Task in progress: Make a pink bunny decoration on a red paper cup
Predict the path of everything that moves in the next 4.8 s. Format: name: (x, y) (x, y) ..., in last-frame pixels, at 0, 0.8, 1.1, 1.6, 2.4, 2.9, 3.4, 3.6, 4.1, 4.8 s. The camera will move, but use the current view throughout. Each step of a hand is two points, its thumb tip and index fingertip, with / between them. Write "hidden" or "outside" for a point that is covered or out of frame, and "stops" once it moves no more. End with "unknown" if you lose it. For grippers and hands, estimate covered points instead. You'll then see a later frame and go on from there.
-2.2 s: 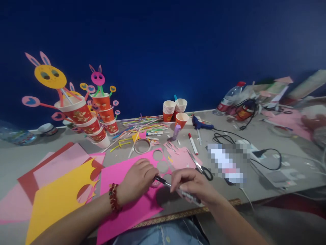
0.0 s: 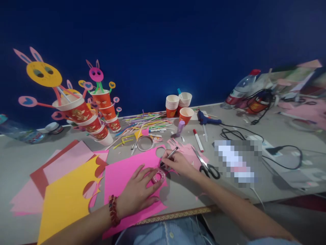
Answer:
black and white pen: (169, 157) (178, 166) (184, 182) (180, 198) (180, 189) (185, 178) (176, 203) (165, 205) (163, 207) (172, 188)
left hand: (157, 197)/(164, 180) (158, 197)/(164, 180) (158, 197)/(164, 180) (153, 190)/(164, 181) (153, 190)/(164, 181) (152, 189)/(165, 179) (151, 183)/(163, 182) stops
right hand: (162, 159)/(165, 162) (169, 166)/(171, 172) (174, 178)/(173, 183) (171, 192)/(169, 196) (171, 187)/(170, 191) (178, 174)/(177, 180) (167, 196)/(164, 198) (160, 196)/(156, 197) (156, 197)/(154, 197) (168, 183)/(159, 174)

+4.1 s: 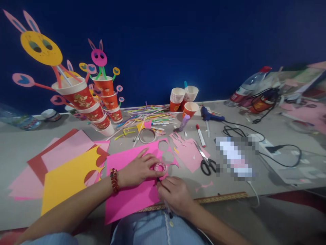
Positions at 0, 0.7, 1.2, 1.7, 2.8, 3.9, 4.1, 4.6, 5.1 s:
black and white pen: (166, 197) (176, 179) (174, 178) (176, 176) (143, 163) (140, 161) (145, 157) (155, 149) (167, 149)
left hand: (154, 174)/(165, 174) (154, 174)/(165, 173) (158, 192)/(164, 179) (169, 200)/(167, 186) (168, 200)/(163, 196) (169, 203)/(164, 187) stops
right hand: (159, 187)/(157, 187) (172, 175)/(163, 166) (171, 175)/(163, 170) (170, 172)/(163, 169) (147, 171)/(150, 170) (144, 168)/(148, 169) (145, 162)/(150, 163) (154, 155)/(157, 157) (164, 155)/(164, 157)

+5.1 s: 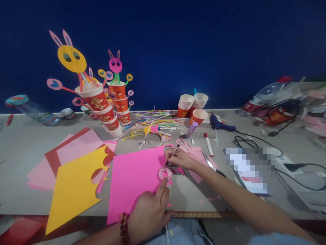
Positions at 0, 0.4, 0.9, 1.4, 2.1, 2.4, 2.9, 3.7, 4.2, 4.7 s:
bright pink paper sheet: (139, 184) (139, 184) (139, 184) (139, 184) (139, 184) (139, 184) (142, 183) (148, 177) (147, 179) (151, 179)
black and white pen: (173, 154) (181, 160) (190, 178) (189, 180) (194, 181) (191, 176) (193, 157) (185, 152) stops
small pink patterned tape roll: (165, 174) (165, 174) (166, 176) (167, 175) (130, 142) (127, 143) stops
black-handled scissors: (211, 167) (211, 167) (211, 167) (211, 167) (211, 167) (211, 167) (211, 167) (221, 174) (229, 178) (207, 183)
left hand: (170, 212)/(167, 191) (170, 212)/(167, 191) (168, 197)/(170, 182) (164, 182)/(169, 179) (131, 146)/(132, 144) (150, 165)/(147, 152) (147, 155)/(145, 155) (142, 149)/(142, 146) (142, 149)/(142, 148) (140, 150)/(141, 146)
right hand: (170, 161)/(169, 162) (175, 163)/(175, 165) (182, 174)/(174, 169) (181, 174)/(173, 169) (184, 173)/(177, 167) (186, 172)/(176, 162) (195, 157)/(181, 149) (218, 180)/(223, 182) (225, 182)/(224, 180) (199, 186)/(198, 184)

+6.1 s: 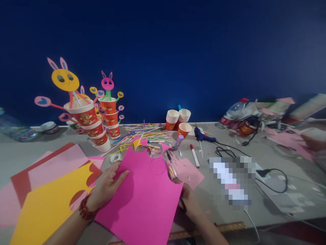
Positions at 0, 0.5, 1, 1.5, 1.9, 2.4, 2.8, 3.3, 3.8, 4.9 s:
bright pink paper sheet: (143, 196) (143, 195) (143, 196) (142, 197) (141, 198) (137, 203) (135, 208) (134, 208) (133, 209) (131, 213)
right hand: (168, 193)/(173, 194) (169, 197)/(175, 193) (168, 195)/(175, 195) (167, 193)/(175, 195) (168, 193)/(177, 195) (176, 203)/(182, 198) (175, 203)/(183, 199) (171, 199)/(183, 198) (171, 199)/(184, 199) (168, 203)/(181, 202)

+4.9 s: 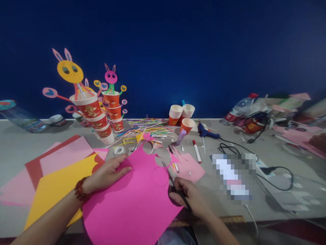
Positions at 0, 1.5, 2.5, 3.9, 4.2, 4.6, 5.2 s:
bright pink paper sheet: (132, 200) (129, 201) (126, 202) (124, 204) (124, 205) stops
black-handled scissors: (175, 186) (176, 186) (179, 189) (181, 190) stops
left hand: (130, 166)/(130, 165) (130, 165)/(132, 162) (131, 166)/(132, 163) (134, 166)/(137, 158) (135, 167)/(137, 162) (135, 167)/(136, 163) (135, 166)/(136, 164)
right hand: (168, 193)/(181, 193) (172, 194)/(186, 193) (176, 197)/(189, 194) (178, 202)/(190, 194) stops

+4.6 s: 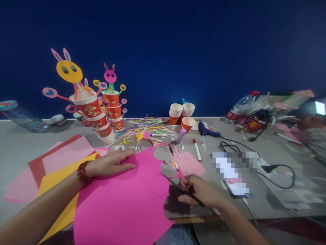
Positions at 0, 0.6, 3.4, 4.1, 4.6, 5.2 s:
bright pink paper sheet: (124, 202) (122, 203) hidden hidden (137, 148) (139, 148)
right hand: (178, 200)/(191, 193) (178, 200)/(191, 192) (169, 189)/(174, 195) (168, 194)/(175, 196) (168, 195)/(176, 196) (169, 197)/(179, 198)

